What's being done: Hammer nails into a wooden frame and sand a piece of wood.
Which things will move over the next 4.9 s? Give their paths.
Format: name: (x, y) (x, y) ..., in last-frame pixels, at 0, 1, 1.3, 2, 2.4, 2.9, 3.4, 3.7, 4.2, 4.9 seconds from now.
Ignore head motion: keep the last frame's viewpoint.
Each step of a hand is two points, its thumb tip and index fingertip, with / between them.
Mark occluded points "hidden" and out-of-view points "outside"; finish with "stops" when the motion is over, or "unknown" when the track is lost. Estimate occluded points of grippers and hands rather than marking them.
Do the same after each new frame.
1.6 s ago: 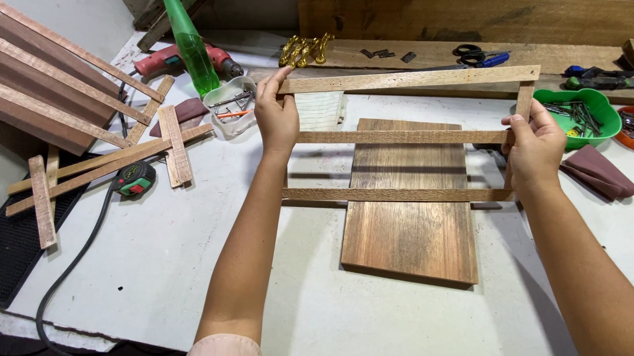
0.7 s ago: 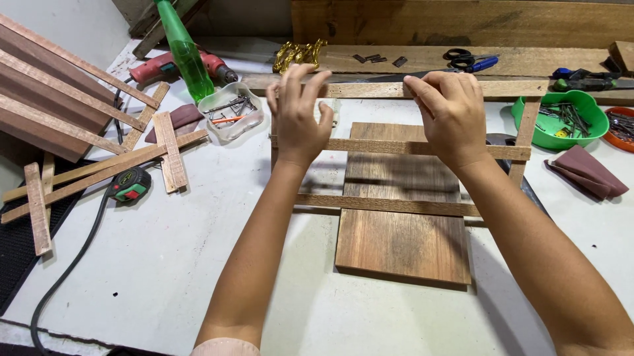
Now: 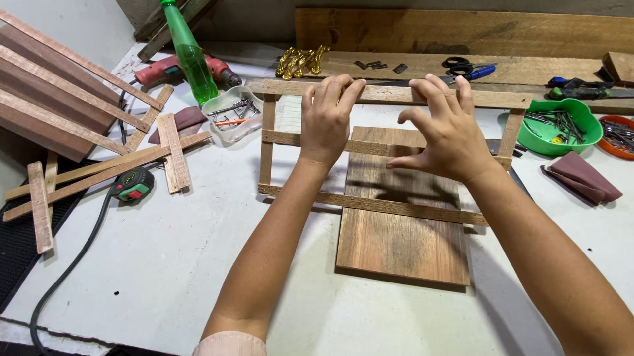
wooden slat frame: (386, 149) (384, 133) (376, 131) (206, 133) (75, 130) outside outside outside stops
left hand: (347, 97)/(358, 79) (374, 139)/(381, 125) (367, 138)/(370, 125) (175, 160)/(164, 138) (16, 156)/outside outside outside (3, 139)/outside (155, 131)/(150, 118) (393, 177)/(398, 164)
right hand: (388, 161)/(406, 118) (394, 155)/(412, 133) (405, 139)/(401, 123) (206, 143)/(194, 129) (68, 153)/(59, 142) outside (13, 146)/(4, 124) (31, 140)/(19, 118) (158, 132)/(153, 113) (402, 184)/(409, 169)

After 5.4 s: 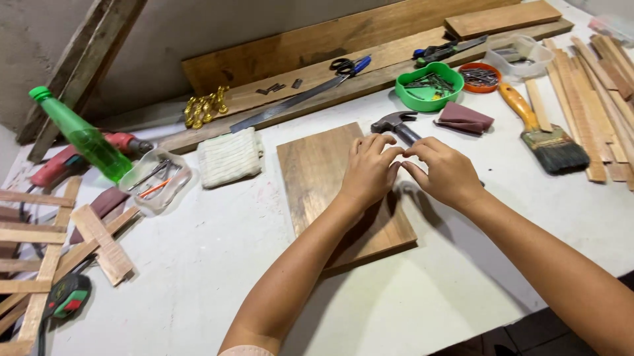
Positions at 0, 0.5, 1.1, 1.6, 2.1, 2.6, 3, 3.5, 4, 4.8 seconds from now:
long light wooden slat: hidden hidden (570, 121) (567, 116) (562, 121) (571, 122) (574, 124) (581, 114) (568, 114) (544, 119)
left hand: (397, 165)/(401, 153) (522, 130)/(530, 118) (570, 132)/(569, 123) (581, 125)/(559, 97) (565, 117)/(545, 100) (571, 120)/(556, 121) (574, 124)/(560, 104) (572, 120)/(556, 105) (569, 107)/(572, 116) (549, 114)/(545, 94)
right hand: (403, 166)/(409, 157) (532, 130)/(537, 120) (585, 128)/(589, 116) (601, 115)/(601, 112) (577, 123)/(589, 112) (590, 122)/(594, 113) (589, 121)/(601, 109) (589, 119)/(589, 116) (589, 114)/(587, 106) (586, 125)/(592, 113)

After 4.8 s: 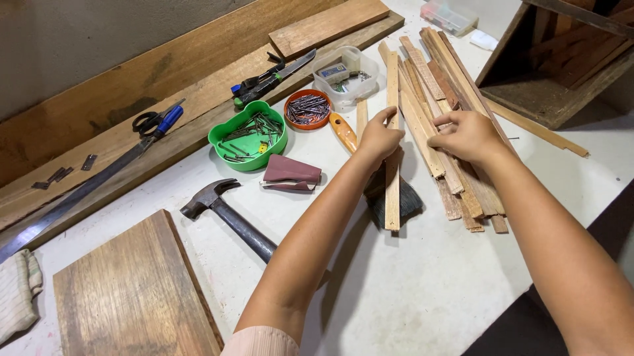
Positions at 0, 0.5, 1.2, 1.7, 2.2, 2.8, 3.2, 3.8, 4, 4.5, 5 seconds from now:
long pale wooden strip: (416, 117) (423, 106) (426, 128) (429, 100) (385, 72) (257, 161) (120, 259) outside outside outside outside
long light wooden slat: (392, 143) (419, 164) (419, 164) (419, 164) (419, 164) (419, 164) (419, 164) hidden hidden hidden hidden
left hand: (400, 131)/(392, 106) (439, 124)/(418, 115) (427, 135)/(418, 130) (410, 135)/(405, 117) (407, 110)/(394, 72) (311, 186)/(309, 168) (180, 266)/(177, 250) (75, 343)/(64, 316) (73, 339)/(73, 319) (81, 326)/(75, 314) (101, 321)/(70, 272)
right hand: (433, 145)/(439, 126) (437, 135)/(437, 121) (432, 141)/(432, 130) (445, 131)/(439, 121) (428, 129)/(427, 123) (325, 184)/(321, 166) (200, 258)/(194, 239) (77, 313)/(61, 305) (85, 312)/(57, 313) (88, 324)/(61, 319) (73, 345)/(58, 326)

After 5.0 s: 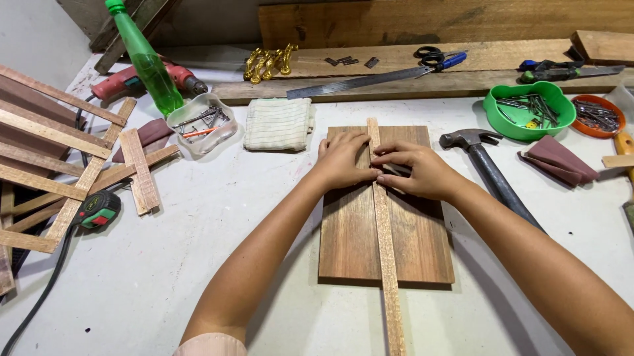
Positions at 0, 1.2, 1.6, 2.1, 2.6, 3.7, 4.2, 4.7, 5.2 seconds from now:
long pale wooden strip: (385, 235) (365, 194) (365, 194) (365, 194) (389, 227) (387, 217) (385, 223) (383, 216) (385, 227)
folded maroon sandpaper: (559, 161) (548, 170) (558, 153) (421, 130) (373, 152) (369, 148) (366, 142) (368, 120) (370, 154)
left hand: (378, 177)/(370, 132) (537, 158)/(558, 147) (545, 143)/(551, 146) (408, 151)/(407, 98) (390, 181)/(349, 129) (386, 182)/(347, 126) (385, 181)/(346, 126) (385, 176)/(347, 121) (386, 192)/(355, 125)
right hand: (380, 179)/(374, 162) (557, 176)/(581, 154) (571, 160)/(581, 145) (435, 146)/(439, 129) (388, 162)/(373, 149) (387, 157)/(374, 142) (384, 149)/(371, 140) (380, 126)/(371, 118) (386, 167)/(374, 153)

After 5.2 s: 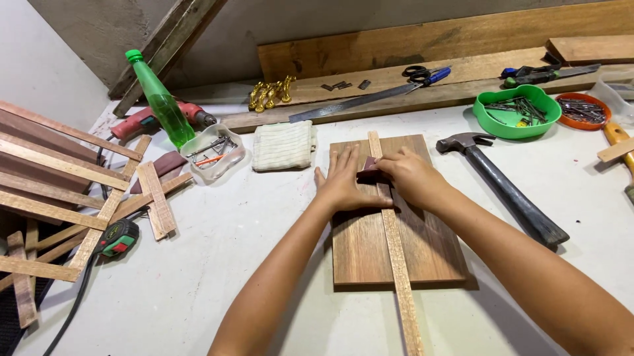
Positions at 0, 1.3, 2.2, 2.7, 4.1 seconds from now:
long pale wooden strip: (393, 239) (386, 198) (386, 195) (389, 194) (386, 186)
folded maroon sandpaper: (371, 171) (364, 133) (364, 133) (374, 164) (369, 166)
left hand: (391, 204)/(355, 144) (387, 178)/(345, 136) (386, 175)/(345, 137) (390, 206)/(357, 143) (389, 199)/(346, 140)
right hand: (388, 180)/(375, 168) (381, 137)/(369, 129) (381, 138)/(370, 132) (392, 167)/(377, 158) (389, 171)/(373, 162)

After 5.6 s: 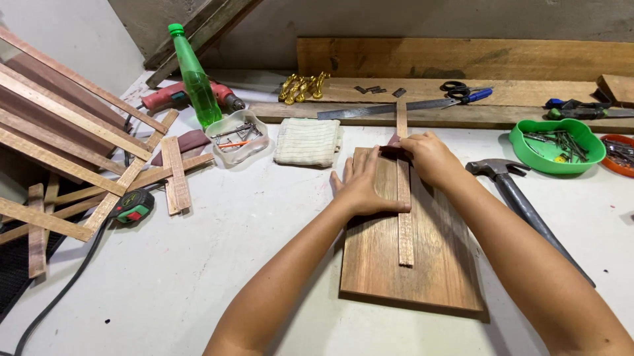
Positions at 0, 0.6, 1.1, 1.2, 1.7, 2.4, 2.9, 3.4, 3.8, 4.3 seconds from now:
long pale wooden strip: (403, 181) (404, 180) (406, 181) (406, 185) (401, 176) (402, 178) (400, 152) stops
folded maroon sandpaper: (393, 146) (392, 154) (393, 160) (394, 182) (391, 149) (393, 190) (391, 161) (391, 178) (388, 153) (390, 178)
left hand: (408, 215)/(374, 147) (406, 215)/(374, 148) (410, 216)/(370, 146) (410, 216)/(369, 146) (405, 212)/(370, 145) (407, 214)/(370, 147) (403, 206)/(369, 140) stops
right hand: (410, 154)/(399, 147) (411, 162)/(397, 151) (411, 172)/(398, 160) (416, 191)/(399, 179) (410, 156)/(396, 144) (414, 204)/(395, 188) (410, 168)/(394, 157) (416, 193)/(393, 178) (411, 163)/(390, 152) (411, 189)/(391, 176)

